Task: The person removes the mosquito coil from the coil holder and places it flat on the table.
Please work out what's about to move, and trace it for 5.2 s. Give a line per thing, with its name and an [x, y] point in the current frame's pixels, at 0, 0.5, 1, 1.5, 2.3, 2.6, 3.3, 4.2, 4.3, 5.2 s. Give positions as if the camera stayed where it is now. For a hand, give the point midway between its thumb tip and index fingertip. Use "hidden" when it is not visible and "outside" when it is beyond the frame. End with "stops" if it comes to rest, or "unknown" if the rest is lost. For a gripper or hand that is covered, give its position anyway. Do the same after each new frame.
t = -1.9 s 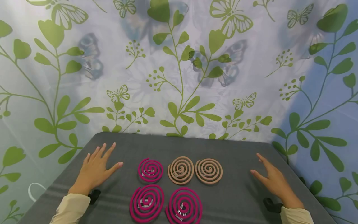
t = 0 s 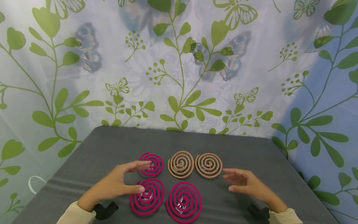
pink spiral mosquito coil: [185, 202] [185, 202] [185, 202] [185, 202] [184, 201] [185, 202] [185, 202] [190, 193] [193, 191] [206, 170]
left hand: [150, 176] [161, 186] [170, 192] [173, 197] [174, 201] [174, 201] [174, 202] [180, 190] [182, 188] [196, 169]
right hand: [229, 178] [220, 182] [212, 187] [205, 191] [197, 194] [198, 195] [198, 197] [204, 187] [207, 185] [223, 166]

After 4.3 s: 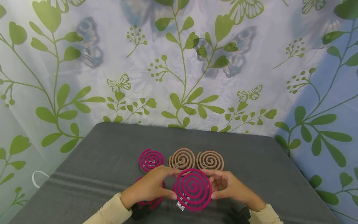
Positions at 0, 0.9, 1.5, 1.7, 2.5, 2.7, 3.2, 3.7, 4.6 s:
pink spiral mosquito coil: [194, 189] [207, 168] [220, 160] [224, 159] [240, 157] [243, 158] [246, 163] [245, 165] [244, 168]
left hand: [183, 185] [197, 167] [209, 160] [214, 158] [230, 157] [232, 159] [237, 164] [237, 166] [235, 170]
right hand: [208, 183] [224, 164] [235, 160] [240, 159] [255, 158] [257, 159] [260, 163] [258, 167] [257, 171]

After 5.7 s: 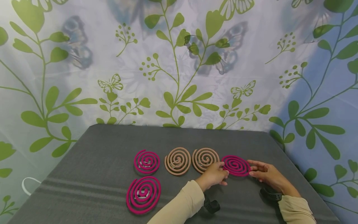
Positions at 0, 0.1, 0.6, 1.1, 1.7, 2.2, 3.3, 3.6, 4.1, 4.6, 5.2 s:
left hand: [230, 169] [231, 169] [233, 172] [237, 174] [240, 171] [237, 167] [205, 165] [193, 168] [177, 176] [156, 174] [141, 175]
right hand: [252, 168] [252, 168] [251, 169] [252, 169] [247, 162] [245, 157] [228, 162] [223, 165] [210, 171] [199, 175] [186, 180]

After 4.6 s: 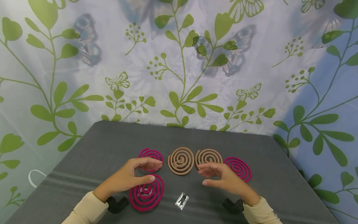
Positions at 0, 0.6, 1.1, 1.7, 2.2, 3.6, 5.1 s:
pink spiral mosquito coil: [147, 192] [147, 192] [147, 192] [147, 192] [147, 192] [146, 193] [149, 182]
left hand: [161, 172] [145, 172] [139, 179] [135, 181] [136, 186] [136, 185] [140, 174]
right hand: [203, 175] [189, 180] [180, 183] [171, 185] [165, 187] [161, 191] [166, 180]

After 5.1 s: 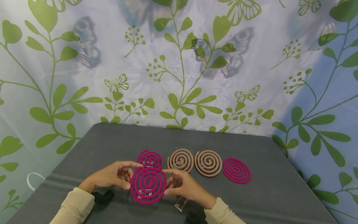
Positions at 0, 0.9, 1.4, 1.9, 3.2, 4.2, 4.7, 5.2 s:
pink spiral mosquito coil: [148, 184] [155, 178] [160, 176] [166, 173] [186, 173] [207, 170] [217, 169] [227, 169]
left hand: [140, 176] [145, 171] [148, 169] [153, 167] [176, 169] [197, 167] [207, 166] [217, 166]
right hand: [165, 182] [171, 174] [176, 171] [182, 169] [202, 170] [222, 167] [233, 165] [242, 165]

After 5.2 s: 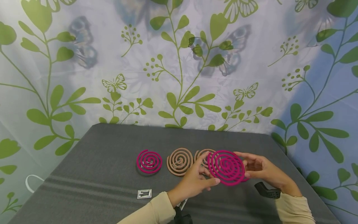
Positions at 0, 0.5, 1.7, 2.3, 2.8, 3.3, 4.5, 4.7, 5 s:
pink spiral mosquito coil: [227, 167] [235, 165] [249, 168] [254, 169] [258, 168] [261, 169] [265, 169] stops
left hand: [217, 164] [226, 162] [243, 166] [246, 167] [248, 168] [251, 168] [256, 171] stops
right hand: [241, 163] [249, 163] [264, 167] [267, 170] [272, 171] [276, 173] [280, 174] unknown

